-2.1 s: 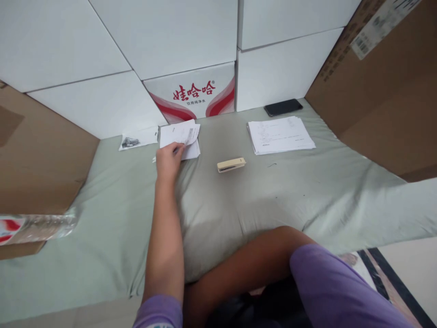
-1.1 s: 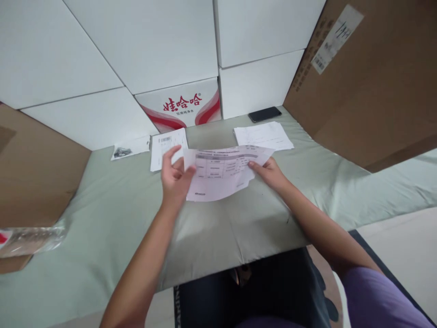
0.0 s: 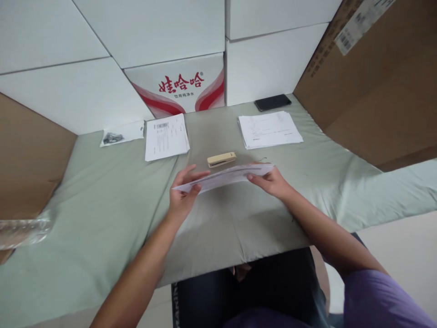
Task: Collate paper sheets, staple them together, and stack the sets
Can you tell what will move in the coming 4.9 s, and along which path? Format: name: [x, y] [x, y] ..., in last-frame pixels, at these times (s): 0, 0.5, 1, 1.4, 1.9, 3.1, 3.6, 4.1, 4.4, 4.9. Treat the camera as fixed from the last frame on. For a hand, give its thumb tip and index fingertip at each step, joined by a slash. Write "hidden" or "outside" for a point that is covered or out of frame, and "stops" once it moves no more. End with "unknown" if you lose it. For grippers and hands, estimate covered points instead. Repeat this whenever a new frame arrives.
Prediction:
white printed sheets with table: [224, 177] [225, 177] [226, 176] [226, 174] [234, 208] [231, 201] [231, 196] [229, 196] stops
left hand: [202, 185]/[196, 169] [200, 178]/[202, 176] [198, 183]/[196, 189] [198, 182]/[200, 181] [208, 191]/[209, 197] [201, 192]/[196, 196] stops
right hand: [247, 175]/[239, 172] [246, 174]/[241, 177] [248, 171]/[256, 179] [248, 170]/[246, 173] [244, 184]/[241, 186] [242, 181]/[237, 177] [247, 172]/[242, 168] [208, 141]/[205, 142] [208, 142]/[203, 142] [208, 145]/[204, 144]

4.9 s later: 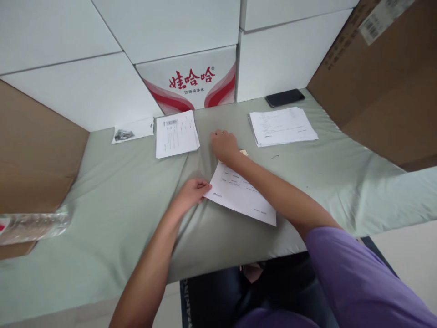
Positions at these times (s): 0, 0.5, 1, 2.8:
white printed sheets with table: [239, 193] [238, 193] [226, 216] [281, 122]
left hand: [213, 187]/[210, 192] [215, 187]/[209, 193] [200, 193]/[195, 196] [238, 199]/[236, 206]
right hand: [218, 143]/[213, 141] [217, 142]/[211, 141] [241, 143]/[239, 148] [306, 113]/[304, 119]

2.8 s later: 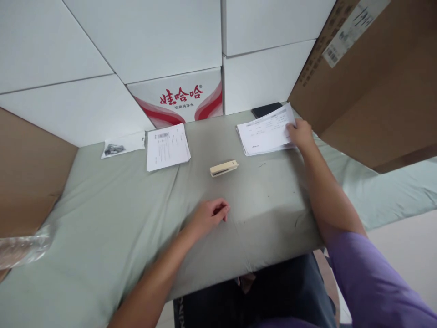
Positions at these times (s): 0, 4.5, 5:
left hand: [229, 208]/[226, 215] [182, 156]/[183, 158] [160, 146]/[162, 147]

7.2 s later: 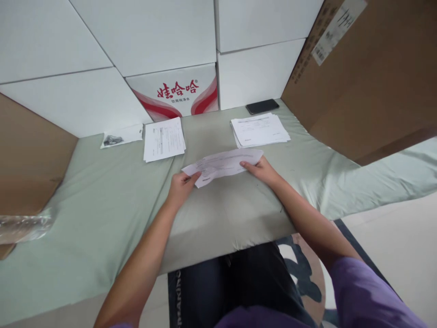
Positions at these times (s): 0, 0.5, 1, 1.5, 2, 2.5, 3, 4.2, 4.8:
white printed sheets with text: [223, 166] [222, 165] [221, 162] [225, 170] [224, 184] [220, 194] [226, 191] stops
left hand: [200, 174]/[201, 172] [200, 174]/[201, 173] [198, 170]/[200, 171] [200, 171]/[203, 170] [200, 176]/[205, 175] [197, 178]/[196, 185] [201, 193]/[196, 197] stops
right hand: [241, 163]/[235, 159] [241, 164]/[235, 159] [242, 162]/[236, 160] [245, 158]/[241, 159] [241, 169]/[239, 171] [241, 182]/[233, 179] [245, 178]/[239, 177] [249, 180]/[245, 175] [231, 160]/[233, 156]

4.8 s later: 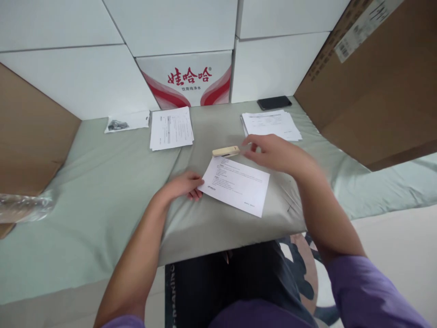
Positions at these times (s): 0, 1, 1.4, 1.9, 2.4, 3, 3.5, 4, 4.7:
white printed sheets with text: [235, 185] [241, 198] [240, 169] [247, 173] [248, 174] [247, 173] [244, 171] [239, 198] [233, 193]
left hand: [208, 184]/[203, 189] [215, 180]/[210, 188] [211, 166]/[215, 170] [218, 172]/[225, 169] [218, 175]/[223, 179] [216, 172]/[220, 179] [214, 169]/[218, 172] [220, 176]/[217, 186] [212, 181]/[205, 188]
right hand: [244, 154]/[246, 150] [252, 182]/[256, 189] [267, 166]/[262, 164] [267, 174]/[263, 171] [266, 174]/[262, 174] [267, 170]/[265, 173] [267, 170]/[265, 171] [258, 180]/[252, 181] [253, 177]/[248, 177]

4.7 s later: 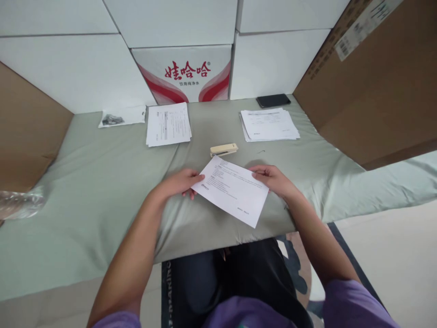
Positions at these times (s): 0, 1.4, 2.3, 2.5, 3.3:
left hand: [210, 179]/[203, 186] [199, 175]/[195, 183] stops
right hand: [251, 175]/[246, 174] [212, 134]/[208, 133] [210, 137]/[208, 136] stops

